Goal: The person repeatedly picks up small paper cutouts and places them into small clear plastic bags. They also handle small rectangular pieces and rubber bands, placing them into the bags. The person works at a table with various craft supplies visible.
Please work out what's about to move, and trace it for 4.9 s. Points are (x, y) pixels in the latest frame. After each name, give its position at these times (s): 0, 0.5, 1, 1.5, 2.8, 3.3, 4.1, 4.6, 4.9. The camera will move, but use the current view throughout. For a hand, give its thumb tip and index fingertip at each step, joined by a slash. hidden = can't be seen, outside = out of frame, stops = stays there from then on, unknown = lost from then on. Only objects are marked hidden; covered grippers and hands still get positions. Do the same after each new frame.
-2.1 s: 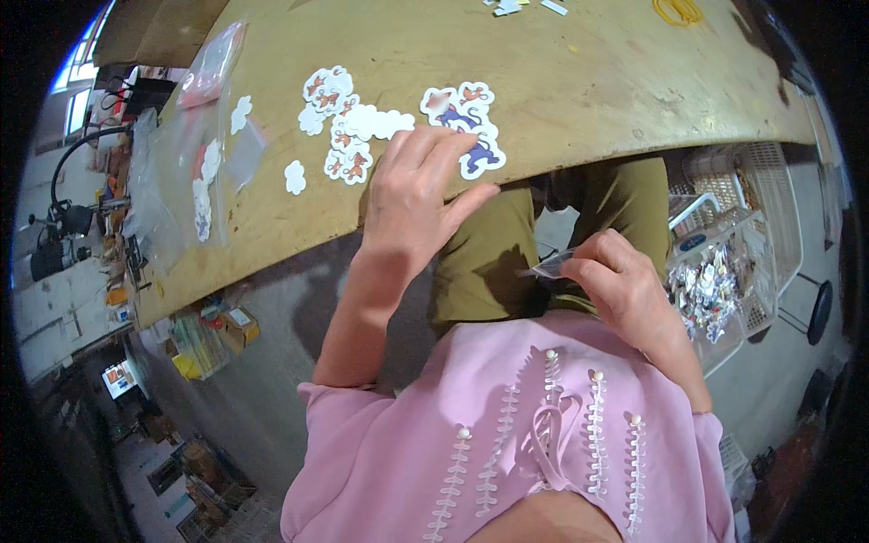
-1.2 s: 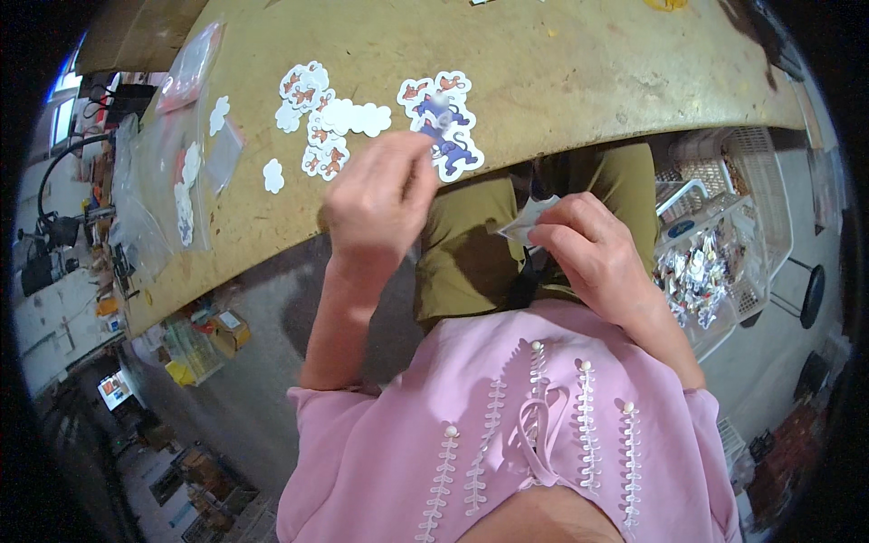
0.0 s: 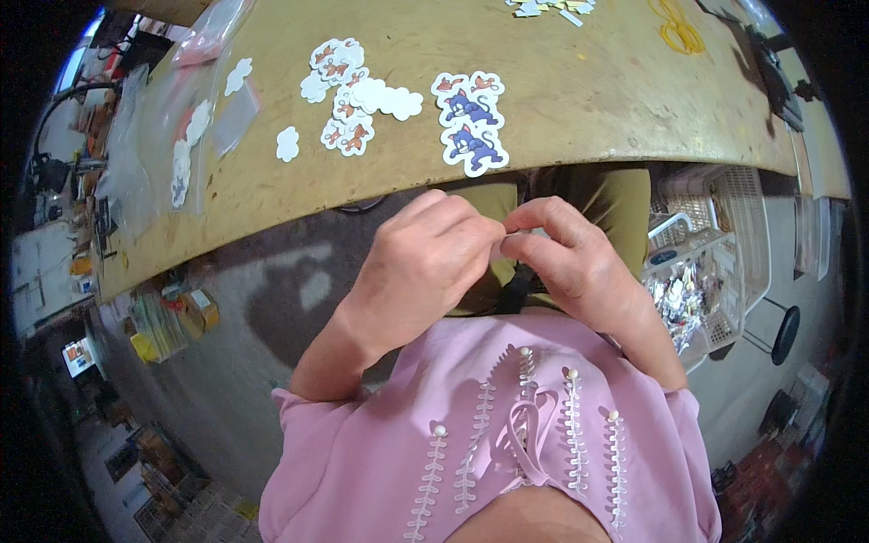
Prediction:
small clear zip bag: (511, 232) (509, 240) (502, 255) (490, 258) (498, 248) (500, 247) (499, 246) (504, 243) (508, 227)
small white paper cutout: (287, 144) (287, 144) (336, 178) (323, 175) (343, 187) (345, 188) hidden hidden hidden
small mouse paper cutout: (406, 103) (406, 103) (406, 103) (406, 103) (406, 103) (406, 103) (406, 103) (393, 86) (416, 112)
left hand: (480, 243)/(495, 235) (489, 250)/(495, 239) (347, 204)/(325, 168) (323, 184)/(319, 181) (344, 206)/(335, 192) (344, 208)/(338, 196) (360, 131)/(364, 97) (381, 92)/(381, 86) (399, 119)/(400, 103)
right hand: (527, 258)/(508, 248) (530, 251)/(523, 242) (533, 264)/(528, 255) (531, 273)/(514, 257) (530, 263)/(519, 249) (531, 256)/(521, 245) (528, 262)/(521, 249) (535, 264)/(529, 248) (539, 262)/(534, 237)

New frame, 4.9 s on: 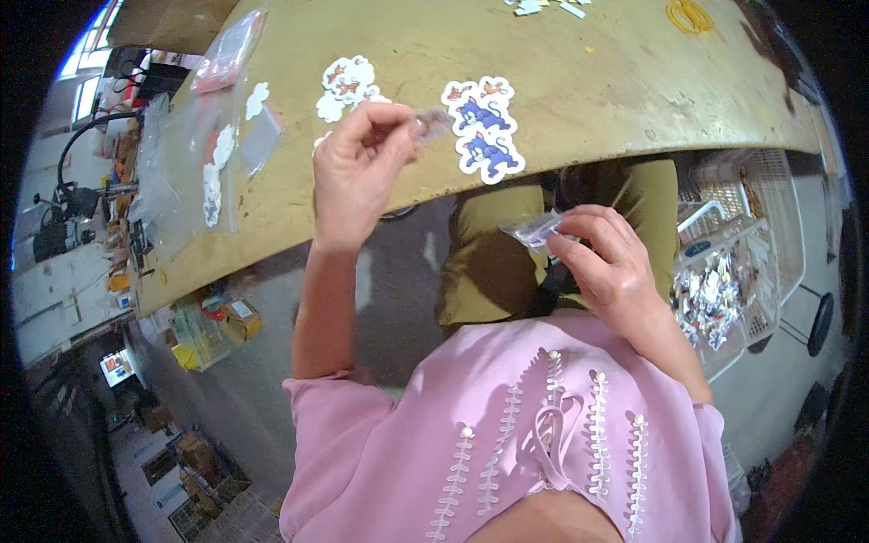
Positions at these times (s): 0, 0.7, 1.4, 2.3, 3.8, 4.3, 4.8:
small clear zip bag: (532, 231) (524, 229) (547, 235) (568, 198) (593, 208) (627, 209) (621, 209)
small mouse paper cutout: (430, 125) (539, 245) hidden hidden hidden hidden hidden
small red and gray block: hidden hidden hidden (504, 90) (592, 206) (623, 195) (618, 195)
small rectangular strips: hidden hidden hidden hidden outside outside (589, 35)
left hand: (415, 132)/(415, 116) (516, 258)/(527, 243) (518, 236)/(525, 220) (503, 105)/(498, 73) (564, 5)/outside (567, 7)/outside (585, 42)/(579, 39)
right hand: (566, 264)/(559, 241) (550, 270)/(548, 247) (565, 272)/(555, 246) (589, 236)/(582, 210) (607, 242)/(604, 223) (636, 246)/(642, 227) (629, 246)/(638, 231)

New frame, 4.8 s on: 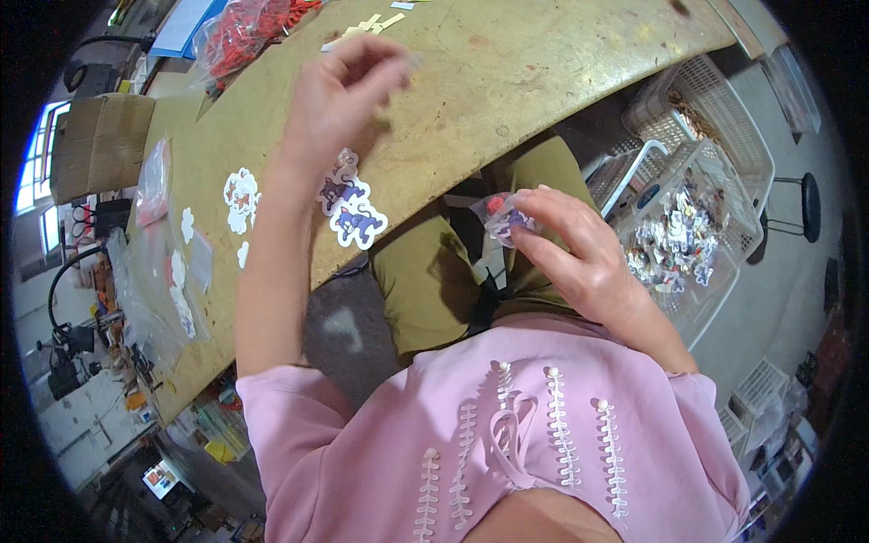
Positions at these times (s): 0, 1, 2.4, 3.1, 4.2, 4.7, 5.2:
small clear zip bag: (504, 217) (502, 212) (528, 186) (520, 214) (455, 263) (458, 274) (461, 266)
purple cat paper cutout: (508, 223) hidden hidden hidden hidden hidden (459, 272)
left hand: (408, 72)/(406, 69) outside outside (503, 221)/(516, 205) (447, 292)/(436, 248) (447, 263)/(446, 261) (432, 256)/(439, 249)
right hand: (526, 249)/(527, 233) (525, 241)/(523, 224) (557, 213)/(552, 193) (524, 234)/(516, 218) (490, 272)/(473, 262) (481, 266)/(472, 252) (489, 232)/(484, 229)

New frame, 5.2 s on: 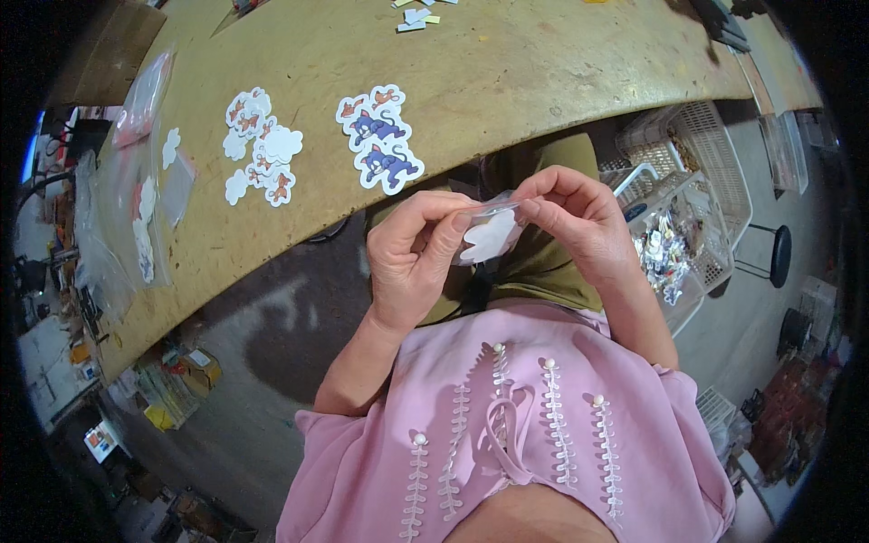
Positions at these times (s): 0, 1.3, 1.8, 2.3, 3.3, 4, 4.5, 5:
small clear zip bag: (490, 232) (502, 229) (585, 228) hidden hidden hidden hidden hidden
purple cat paper cutout: (487, 238) (507, 232) hidden hidden hidden hidden hidden hidden
small clear zip bag: (176, 187) (176, 187) (176, 187) (179, 184) (427, 272) (453, 251) (452, 277) (468, 262)
left hand: (465, 215)/(470, 210) (473, 223)/(485, 217) (511, 247)/(505, 233) (183, 181)/(183, 190) (403, 275)/(403, 270) (434, 247)/(431, 240) (450, 290)/(447, 283) (383, 180)/(375, 160)
right hand: (524, 203)/(516, 200) (549, 267)/(545, 263) (597, 203)/(593, 195) (670, 244)/(667, 239) (450, 274)/(446, 273) (458, 257)/(472, 273) (489, 283)/(477, 268) (514, 272)/(496, 259)

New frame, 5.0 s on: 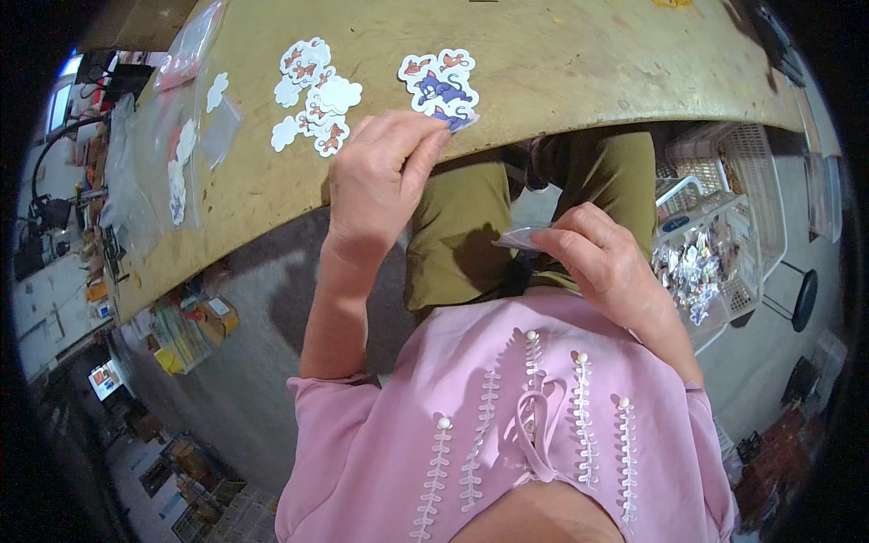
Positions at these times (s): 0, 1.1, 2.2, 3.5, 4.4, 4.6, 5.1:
small clear zip bag: (519, 239) (479, 262) (476, 258) (479, 242) (498, 229) (505, 219) (524, 200)
purple cat paper cutout: (452, 121) hidden (484, 258) (488, 241) hidden hidden (521, 209)
small mouse paper cutout: (331, 138) (331, 138) (346, 145) (371, 165) hidden hidden hidden
left hand: (439, 144)/(435, 123) (470, 255)/(471, 248) (374, 187)/(346, 147) (371, 175)/(372, 175) (492, 250)/(495, 235) (487, 243)/(491, 228) (338, 2)/outside
right hand: (559, 258)/(544, 242) (516, 270)/(500, 250) (527, 266)/(514, 253) (529, 266)/(522, 244) (522, 253)/(518, 237) (527, 244)/(521, 233) (557, 231)/(545, 211)

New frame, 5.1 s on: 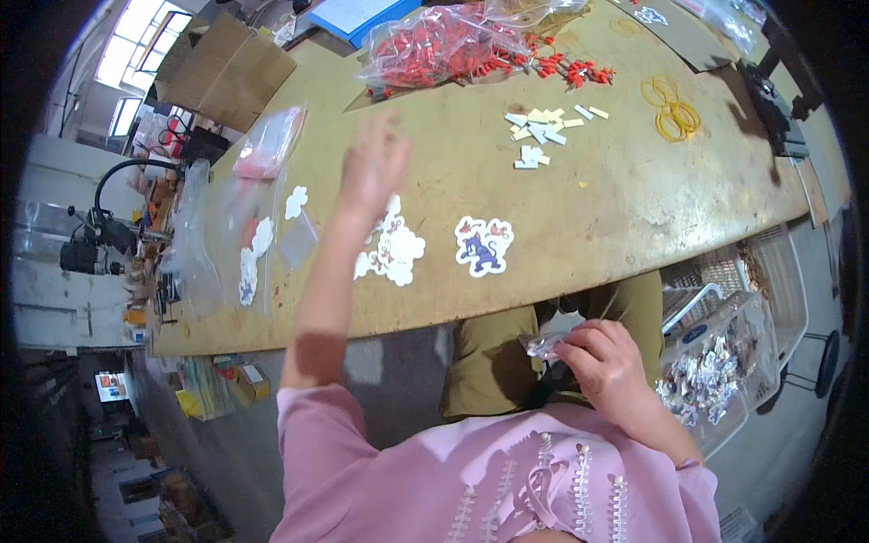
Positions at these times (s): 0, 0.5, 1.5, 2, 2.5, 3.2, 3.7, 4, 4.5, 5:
small clear zip bag: (545, 346) (556, 340) (562, 343) (578, 333) (609, 313) (590, 322) (605, 310) (615, 306) (633, 302) (629, 306)
small red and gray block: hidden (396, 121) (567, 336) hidden hidden hidden hidden hidden hidden hidden
small red and gray block: hidden (387, 128) (410, 156) stops
small red-capped metal pin: hidden hidden hidden (565, 81) (620, 302) hidden hidden hidden hidden hidden
small pale blue strip: (584, 111) (584, 111) (584, 111) (584, 111) (584, 111) (571, 118) (576, 113) (617, 144) hidden hidden
small pale yellow strip: (599, 113) (599, 113) (599, 113) (599, 113) (599, 113) (599, 113) (593, 114) (635, 151) (657, 298) hidden
left hand: (408, 143)/(399, 123) (404, 127)/(398, 113) (552, 328)/(567, 313) (562, 92)/(551, 84) (608, 294)/(607, 285) (566, 119)/(559, 111) (566, 113)/(560, 103) (605, 156)/(602, 143) (632, 279)/(636, 271) (661, 140)/(651, 126)
right hand: (573, 364)/(564, 349) (580, 359)/(575, 348) (574, 367)/(579, 352) (589, 357)/(589, 344) (611, 335)/(615, 319) (603, 348)/(607, 333) (620, 337)/(623, 324) (630, 332)/(636, 320) (638, 331)/(649, 318) (640, 336)/(647, 322)

